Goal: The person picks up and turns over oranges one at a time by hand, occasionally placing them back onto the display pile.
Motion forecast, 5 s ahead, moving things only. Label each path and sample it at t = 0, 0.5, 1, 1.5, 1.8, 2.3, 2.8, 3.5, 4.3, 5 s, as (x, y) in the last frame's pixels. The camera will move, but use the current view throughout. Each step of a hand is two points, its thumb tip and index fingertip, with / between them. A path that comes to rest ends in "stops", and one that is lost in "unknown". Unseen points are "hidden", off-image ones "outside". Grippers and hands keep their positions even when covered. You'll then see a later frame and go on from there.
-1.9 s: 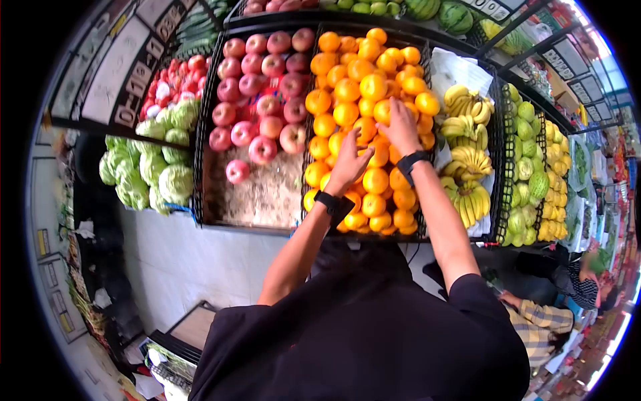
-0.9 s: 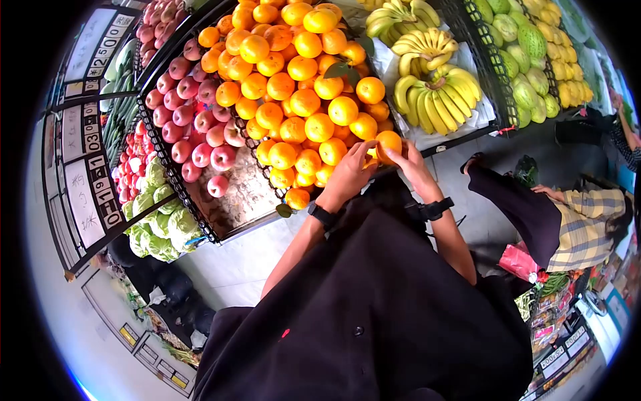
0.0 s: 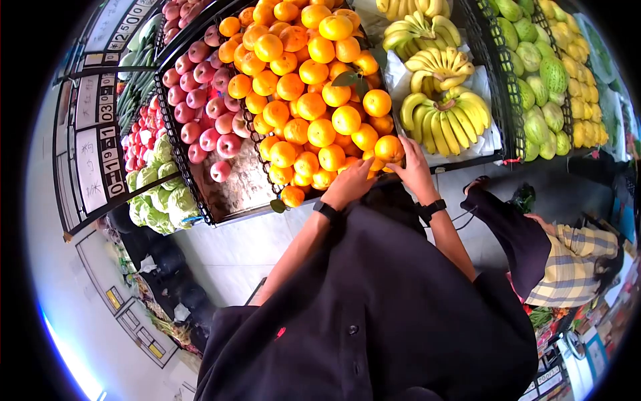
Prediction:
orange: hidden (363, 55) (338, 61) (361, 171) (353, 182) (351, 161) (358, 160) stops
orange: hidden hidden hidden hidden hidden hidden (302, 57) (316, 48) (292, 180) (257, 134)
left hand: (376, 180)/(373, 160) (330, 101)/(329, 91) (306, 119)/(304, 109) (349, 189)/(348, 162) (347, 192)/(346, 169) (341, 180)/(341, 163) (316, 153)/(312, 141) (312, 122)/(305, 111) (290, 194)/(286, 170) (257, 146)/(251, 137)
right hand: (393, 158)/(402, 134) (356, 49)/(363, 26) (328, 74)/(346, 49) (349, 181)/(366, 163) (347, 196)/(347, 170) (355, 172)/(346, 144) (341, 159)/(336, 120) (325, 61)/(308, 38) (304, 162)/(303, 177) (261, 136)/(268, 121)

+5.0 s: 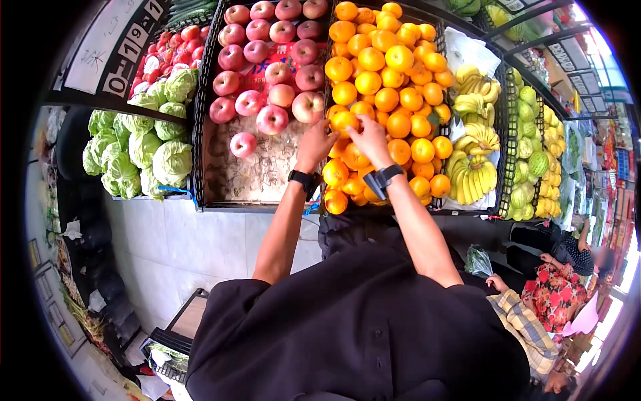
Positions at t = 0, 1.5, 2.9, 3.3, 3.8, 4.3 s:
orange: (344, 123) (406, 151) (434, 91) (448, 99) (406, 177) (368, 216)
left hand: (339, 135)/(329, 123) (394, 168)/(384, 161) (445, 108)/(431, 96) (410, 121)/(399, 107) (402, 200)/(403, 165) (364, 230)/(366, 205)
right hand: (347, 127)/(355, 117) (402, 171)/(420, 144) (432, 102)/(435, 83) (443, 109)/(451, 92) (414, 179)/(402, 167) (369, 228)/(371, 206)

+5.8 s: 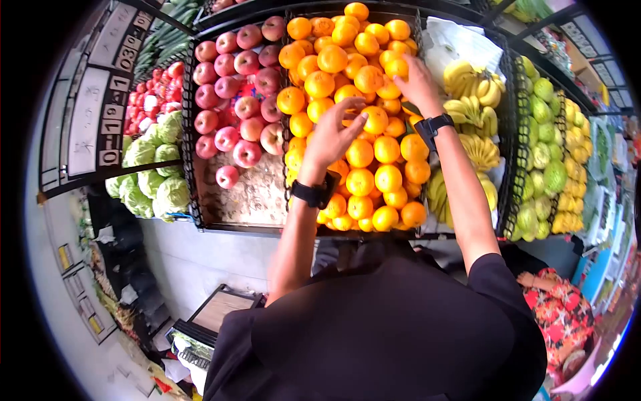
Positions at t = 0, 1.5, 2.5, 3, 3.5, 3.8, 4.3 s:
orange: (398, 68) (410, 117) (397, 169) (368, 197) (343, 144) (336, 147) (336, 145)
left hand: (367, 116)/(364, 101) (402, 133)/(398, 111) (405, 192)/(389, 155) (373, 222)/(361, 187) (334, 162)/(324, 137) (334, 169)/(321, 142) (338, 183)/(328, 164)
right hand: (395, 76)/(404, 55) (410, 127)/(418, 109) (414, 170)/(395, 161) (370, 199)/(376, 184) (332, 161)/(349, 133) (335, 180)/(345, 151) (360, 86)/(370, 62)

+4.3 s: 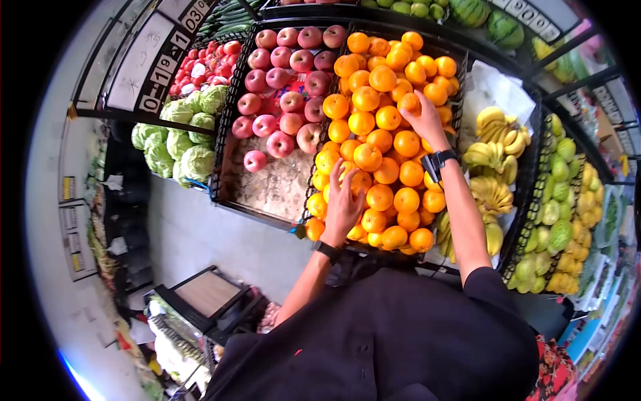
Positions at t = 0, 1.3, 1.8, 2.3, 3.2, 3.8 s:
orange: (409, 103) (393, 216) (405, 166) (398, 159) stops
orange: (382, 78) (382, 78) (382, 78) (380, 78) (373, 187) (342, 176)
left hand: (363, 190)/(359, 170) (409, 234)/(403, 204) (405, 180)/(413, 155) (409, 178)/(409, 150) (401, 207)/(379, 177) (343, 197)/(327, 169)
right hand: (402, 109)/(416, 90) (405, 219)/(404, 208) (408, 175)/(421, 160) (380, 82)/(390, 62) (403, 171)/(377, 177) (344, 184)/(347, 176)

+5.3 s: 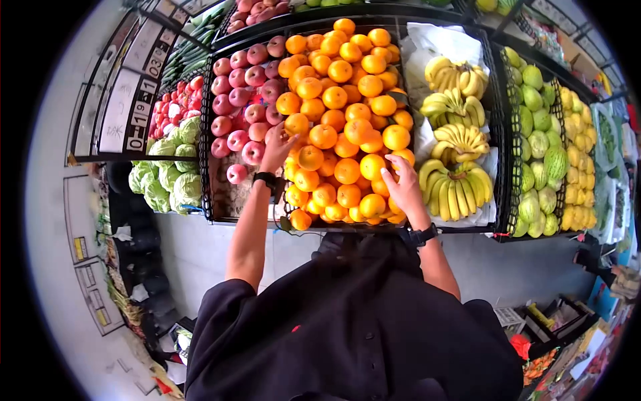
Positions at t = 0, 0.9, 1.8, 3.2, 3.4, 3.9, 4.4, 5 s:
orange: hidden hidden hidden (319, 88) (305, 90) (300, 243) (323, 221) (319, 223)
left hand: (299, 135)/(290, 121) (307, 254)/(306, 253) (323, 301)/(323, 296) (280, 109)/(281, 98) (285, 112)/(285, 97) (294, 243)/(301, 232) (312, 227)/(310, 214) (318, 239)/(315, 224)
right hand: (384, 169)/(388, 157) (396, 218)/(398, 213) (331, 290)/(329, 285) (301, 95)/(318, 76) (290, 99)/(297, 77) (285, 252)/(294, 227) (315, 231)/(325, 213) (324, 242)/(325, 221)

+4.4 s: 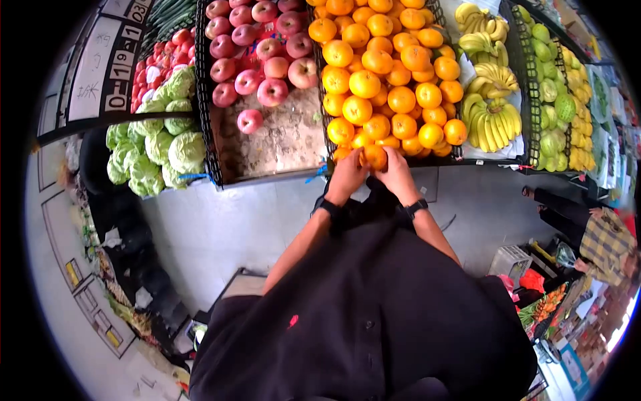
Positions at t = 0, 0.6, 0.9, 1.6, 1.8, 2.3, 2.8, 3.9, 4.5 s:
orange: hidden hidden hidden (393, 20) (379, 23) (399, 15) (419, 143) (423, 114) (422, 115)
left hand: (367, 164)/(361, 150) (377, 177)/(371, 160) (383, 178)/(377, 165) (404, 27)/(388, 15) (385, 30)/(367, 20) (406, 26)/(394, 4) (426, 155)/(411, 134) (421, 128)/(407, 110) (392, 76)/(380, 69)
right hand: (371, 169)/(382, 146) (382, 181)/(384, 156) (393, 196)/(396, 180) (411, 44)/(414, 26) (387, 19)/(387, 14) (410, 21)/(403, 9) (428, 150)/(423, 137) (427, 120)/(435, 109) (433, 43)/(431, 37)

